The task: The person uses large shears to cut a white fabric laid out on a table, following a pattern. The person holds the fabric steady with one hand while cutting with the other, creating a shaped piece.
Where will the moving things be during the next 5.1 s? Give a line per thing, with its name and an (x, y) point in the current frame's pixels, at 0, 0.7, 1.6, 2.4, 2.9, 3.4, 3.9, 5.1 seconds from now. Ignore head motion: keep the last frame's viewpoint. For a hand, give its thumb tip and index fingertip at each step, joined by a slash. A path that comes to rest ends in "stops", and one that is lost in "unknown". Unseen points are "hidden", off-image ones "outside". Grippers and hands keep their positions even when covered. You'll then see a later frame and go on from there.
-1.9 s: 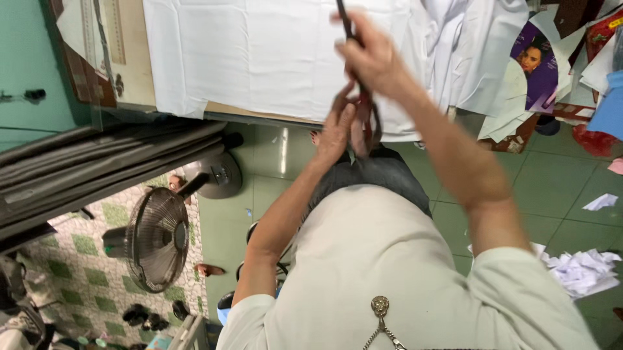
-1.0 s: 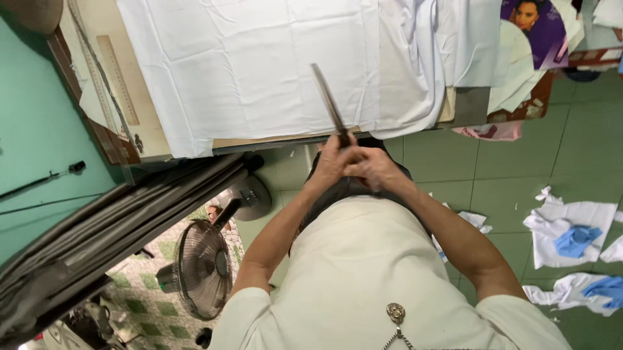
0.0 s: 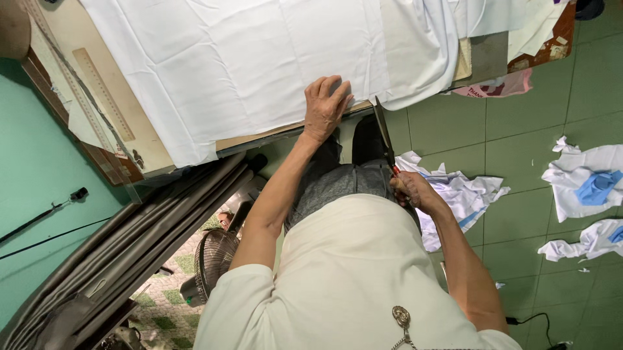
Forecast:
large shears with red wrapped handles: (389, 156) (384, 143) (384, 143) (385, 142) (396, 152) (390, 148) (383, 140) (385, 143)
left hand: (351, 94)/(348, 84) (353, 94)/(348, 81) (354, 93)/(348, 81) (354, 95)/(348, 81) (360, 99)/(360, 98) (363, 99)/(364, 92) (364, 99)/(368, 87) (363, 97)/(367, 87)
right hand: (386, 180)/(393, 190) (375, 171)/(385, 177) (375, 167)/(381, 176) (379, 167)/(385, 178) (390, 175)/(400, 185) (381, 173)/(392, 181) (372, 165)/(380, 173) (375, 166)/(381, 175)

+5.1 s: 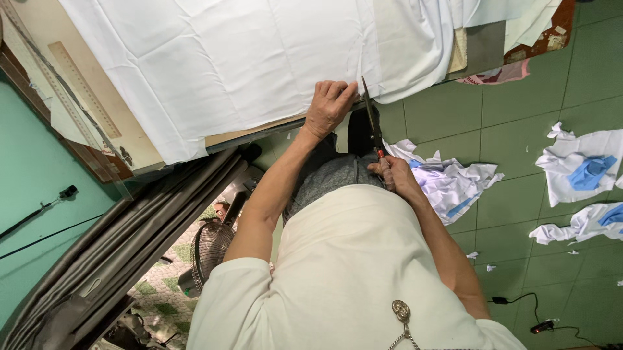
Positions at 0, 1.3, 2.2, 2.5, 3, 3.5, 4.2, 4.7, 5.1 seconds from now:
large shears with red wrapped handles: (377, 139) (374, 139) (372, 131) (372, 129) (416, 99) (429, 53) (429, 46) (422, 50) (422, 49)
left hand: (354, 93)/(358, 83) (353, 93)/(357, 87) (354, 94)/(356, 84) (354, 94)/(354, 84) (350, 96)/(354, 89) (359, 99)/(353, 95) (353, 92)/(346, 95) stops
right hand: (367, 162)/(373, 171) (369, 161)/(370, 172) (360, 156)/(369, 164) (364, 161)/(371, 165) (424, 118)/(444, 126) (454, 49)/(464, 64) (456, 39)/(464, 50) (450, 45)/(464, 52) (447, 45)/(463, 51)

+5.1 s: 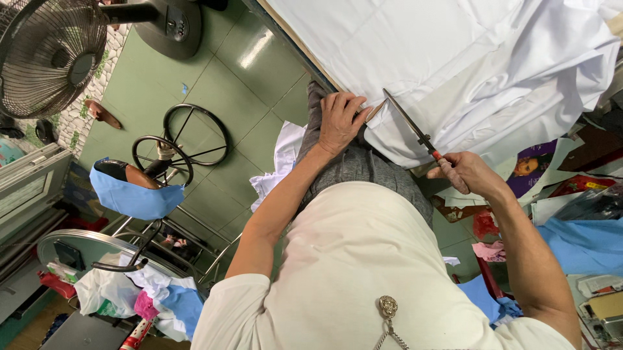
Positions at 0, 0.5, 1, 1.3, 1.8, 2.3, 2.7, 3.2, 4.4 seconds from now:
large shears with red wrapped handles: (425, 141) (424, 141) (425, 151) (413, 152) (406, 149) (406, 149) (405, 149) (403, 149) (393, 133)
left hand: (370, 108)/(363, 100) (371, 108)/(364, 100) (365, 109)/(362, 103) (358, 110)/(359, 107) (355, 105)/(355, 102) (347, 88)/(346, 86) (346, 87)/(346, 86) (347, 88)/(346, 87) (320, 57)/(319, 46)
right hand: (437, 159)/(435, 172) (435, 161)/(434, 175) (438, 165)/(438, 184) (422, 170)/(424, 186) (421, 169)/(415, 177) (422, 169)/(415, 176) (419, 171)/(413, 179) (415, 169)/(410, 181) (413, 146)/(399, 165)

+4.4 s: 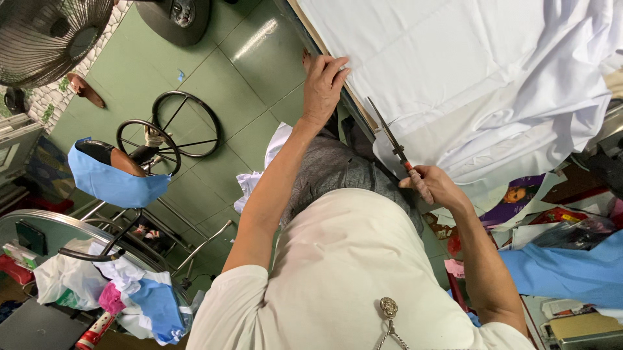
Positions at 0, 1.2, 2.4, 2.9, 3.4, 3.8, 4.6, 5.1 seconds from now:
large shears with red wrapped handles: (398, 150) (390, 130) (377, 114) (374, 109) (367, 99) (363, 91) (364, 87) (364, 84)
left hand: (347, 69)/(347, 58) (340, 65)/(340, 70) (342, 69)/(339, 72) (338, 61)/(332, 71) (344, 69)/(338, 71) (333, 62)/(329, 70) (298, 1)/outside (297, 2)/outside
right hand: (416, 164)/(401, 181) (400, 156)/(398, 164) (381, 139)/(385, 148) (381, 130)/(381, 141) (372, 123)/(375, 135) (371, 113)/(371, 128) (378, 107)/(367, 118) (378, 102)/(366, 117)

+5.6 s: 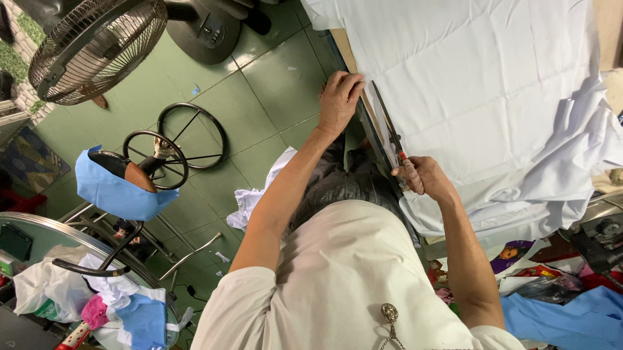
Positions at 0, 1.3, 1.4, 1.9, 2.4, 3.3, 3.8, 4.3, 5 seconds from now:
large shears with red wrapped handles: (395, 139) (391, 125) (391, 124) (386, 114) (383, 111) (375, 92) (372, 80) (370, 76) (362, 60)
left hand: (363, 83)/(361, 80) (366, 85)/(362, 80) (365, 84)/(361, 80) (363, 86)/(359, 79) (362, 86)/(359, 79) (360, 86)/(359, 78) (359, 86)/(358, 78) (359, 85)/(359, 77) (328, 13)/(327, 10)
right hand: (397, 160)/(400, 172) (397, 143)/(395, 158) (397, 143)/(395, 158) (391, 134)/(388, 149) (388, 130)/(387, 142) (375, 117)/(379, 130) (370, 109)/(380, 122) (369, 103)/(378, 116) (358, 86)/(370, 99)

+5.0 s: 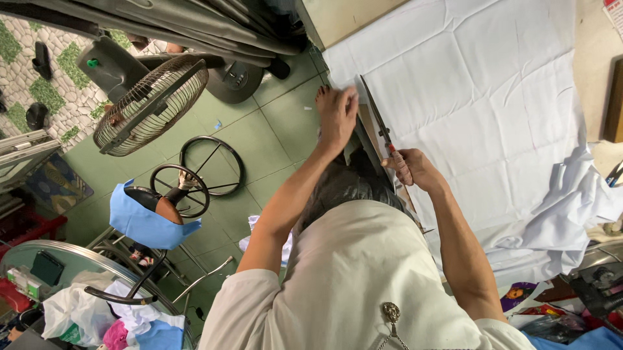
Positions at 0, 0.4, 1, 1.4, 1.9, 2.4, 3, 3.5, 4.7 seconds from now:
large shears with red wrapped handles: (385, 132) (382, 129) (378, 119) (373, 108) (371, 102) (369, 99) (423, 178) (414, 248) (333, 144)
white fabric offcut: (348, 86) (346, 82) (347, 82) (346, 78) (345, 75) (348, 78) (366, 129) (394, 172) outside
left hand: (357, 97)/(356, 95) (350, 80)/(347, 69) (351, 82)/(347, 69) (349, 80)/(346, 68) (348, 81)/(345, 69) (344, 71)/(331, 50) (363, 149)/(361, 149) (393, 194)/(398, 196) outside
right hand: (380, 153)/(390, 164) (379, 152)/(388, 163) (375, 141)/(379, 151) (374, 127)/(378, 141) (367, 120)/(373, 132) (373, 121)/(374, 134) (396, 201)/(392, 205) (380, 251)/(377, 260) (311, 159)/(303, 158)

